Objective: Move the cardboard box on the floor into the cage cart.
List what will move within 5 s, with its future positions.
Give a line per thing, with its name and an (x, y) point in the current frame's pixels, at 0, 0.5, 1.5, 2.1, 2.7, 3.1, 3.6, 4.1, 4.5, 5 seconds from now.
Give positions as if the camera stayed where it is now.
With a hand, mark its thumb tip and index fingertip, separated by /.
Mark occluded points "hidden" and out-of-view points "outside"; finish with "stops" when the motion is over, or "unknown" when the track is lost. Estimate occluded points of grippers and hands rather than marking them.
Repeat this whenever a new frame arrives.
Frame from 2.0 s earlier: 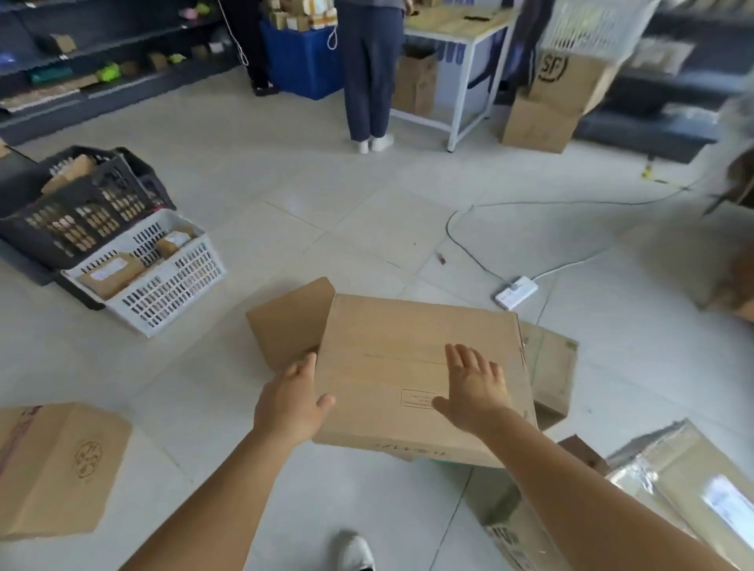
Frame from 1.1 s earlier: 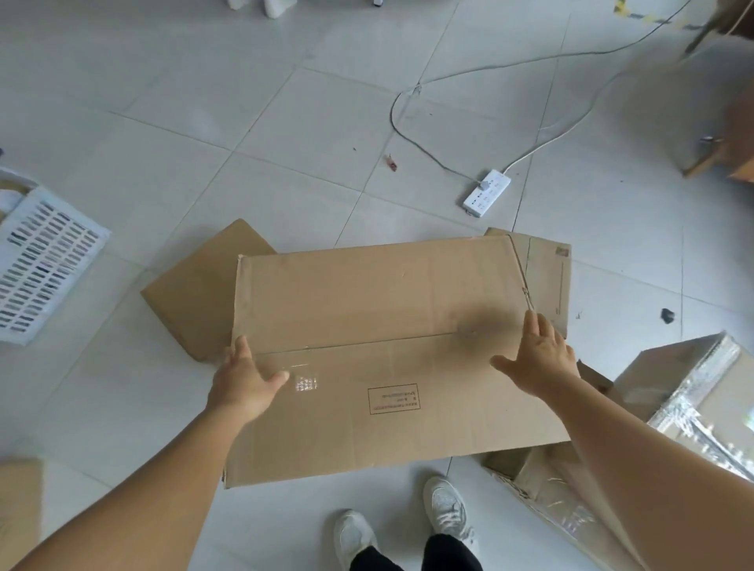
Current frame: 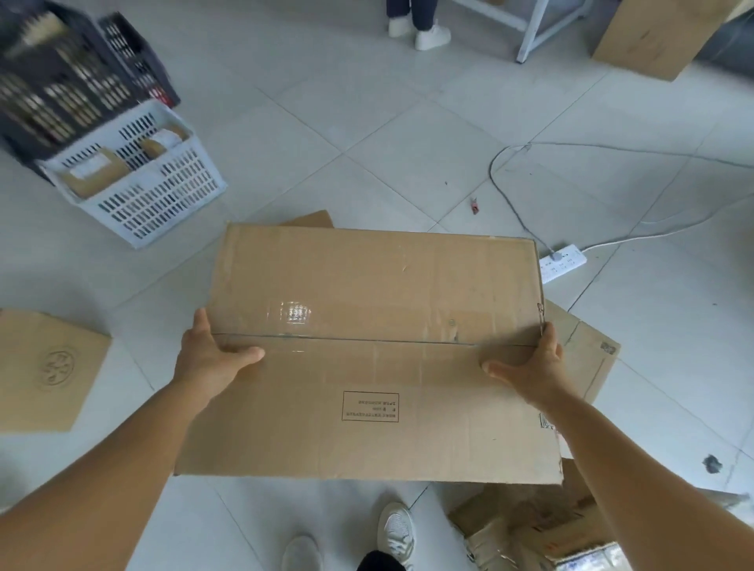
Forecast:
large plain cardboard box: (377, 347) (209, 347) hidden hidden hidden hidden hidden outside outside outside
left hand: (262, 350)/(216, 314) (8, 408)/outside unknown
right hand: (482, 363)/(547, 319) (376, 323)/(448, 246) unknown

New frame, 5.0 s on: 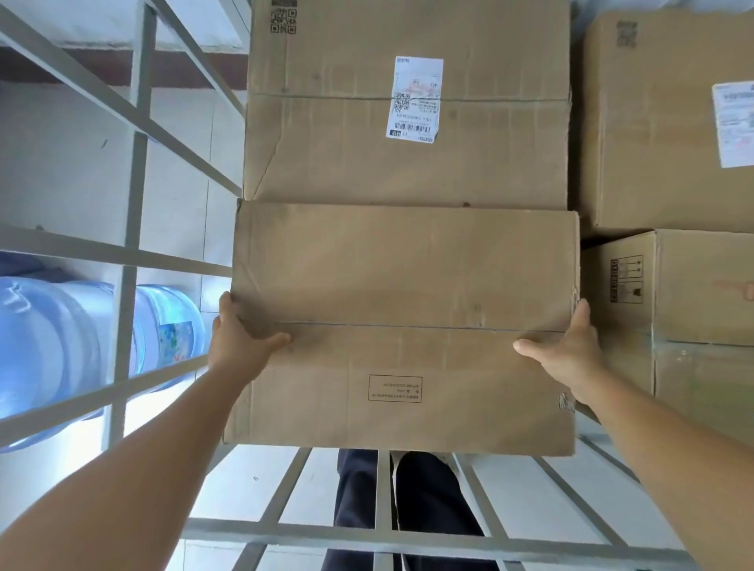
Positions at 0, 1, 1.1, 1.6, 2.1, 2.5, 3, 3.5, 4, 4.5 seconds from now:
left hand: (288, 339)/(236, 298) (329, 326)/(294, 259) (346, 325)/(311, 243) (657, 449)/(714, 96) unknown
right hand: (515, 343)/(582, 299) (501, 345)/(545, 267) (517, 352)/(563, 258) outside unknown

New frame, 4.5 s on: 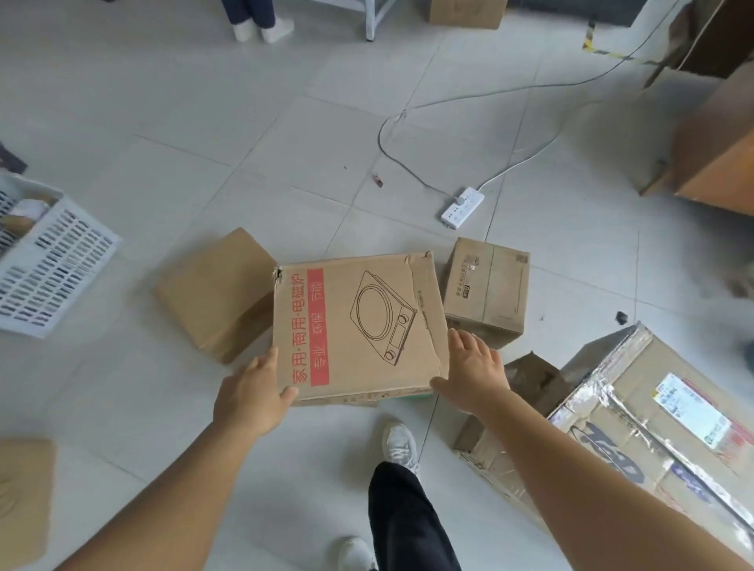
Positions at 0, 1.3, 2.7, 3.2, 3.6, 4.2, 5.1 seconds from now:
induction cooker box with red stripe: (359, 326) (361, 323) outside outside hidden hidden hidden
left hand: (297, 380)/(272, 337) (303, 342)/(282, 324) outside unknown
right hand: (431, 374)/(452, 324) (413, 333)/(442, 307) (150, 184)/(178, 76) outside unknown

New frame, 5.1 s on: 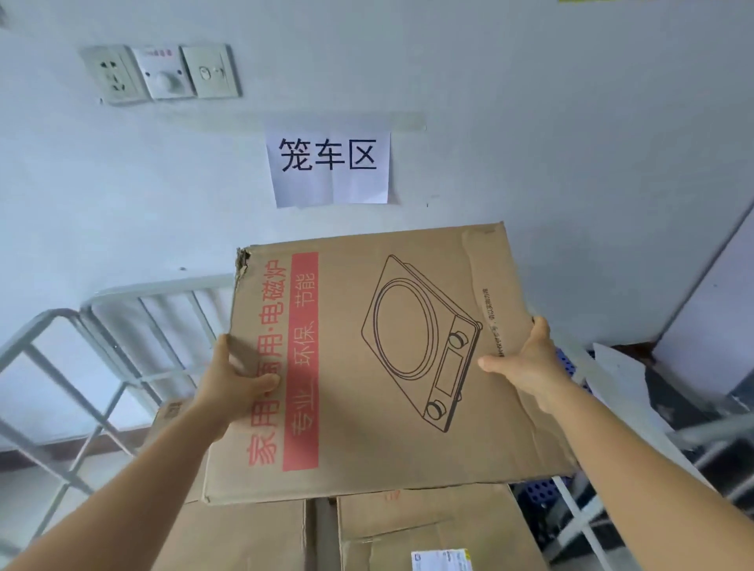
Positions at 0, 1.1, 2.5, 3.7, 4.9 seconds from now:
induction cooker box with red stripe: (379, 359) (395, 360) (388, 389) (206, 413) (191, 426)
left hand: (276, 382)/(245, 353) (336, 387)/(313, 368) (330, 415)/(304, 398) (138, 441)/(117, 420) (157, 470)/(144, 444)
right hand: (476, 362)/(523, 322) (455, 374)/(477, 353) (442, 401)/(459, 391) (269, 434)/(296, 410) (230, 438)/(258, 407)

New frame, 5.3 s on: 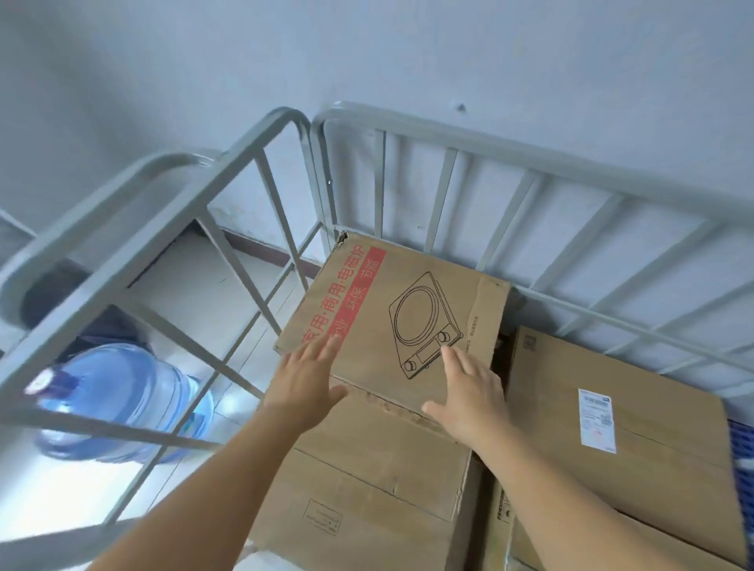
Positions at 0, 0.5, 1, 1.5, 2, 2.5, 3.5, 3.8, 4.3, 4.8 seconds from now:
left hand: (350, 379)/(336, 322) outside/(87, 507) unknown
right hand: (421, 395)/(447, 335) (282, 534)/(285, 398) outside unknown

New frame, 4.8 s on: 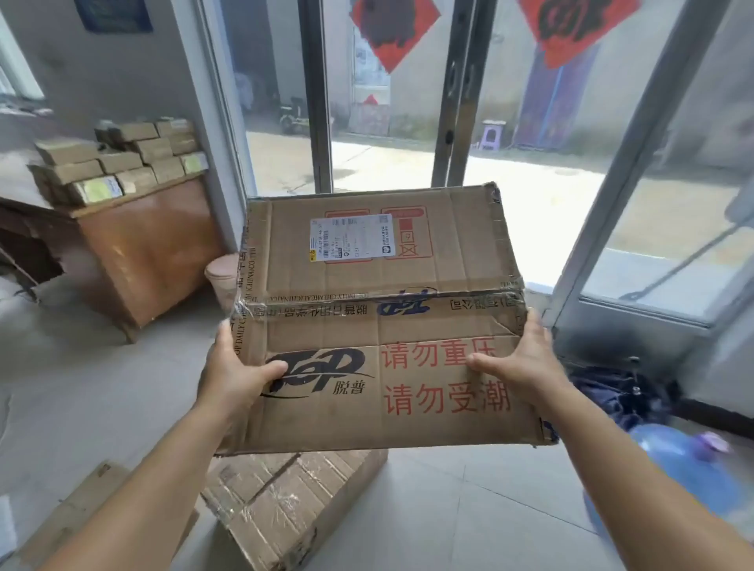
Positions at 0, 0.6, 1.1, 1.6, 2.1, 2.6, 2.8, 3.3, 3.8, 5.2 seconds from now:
taped cardboard box with TOP logo: (381, 316) outside hidden hidden hidden hidden hidden hidden hidden hidden
left hand: (292, 363)/(241, 319) (591, 403)/(504, 296) outside unknown
right hand: (463, 356)/(518, 307) outside unknown

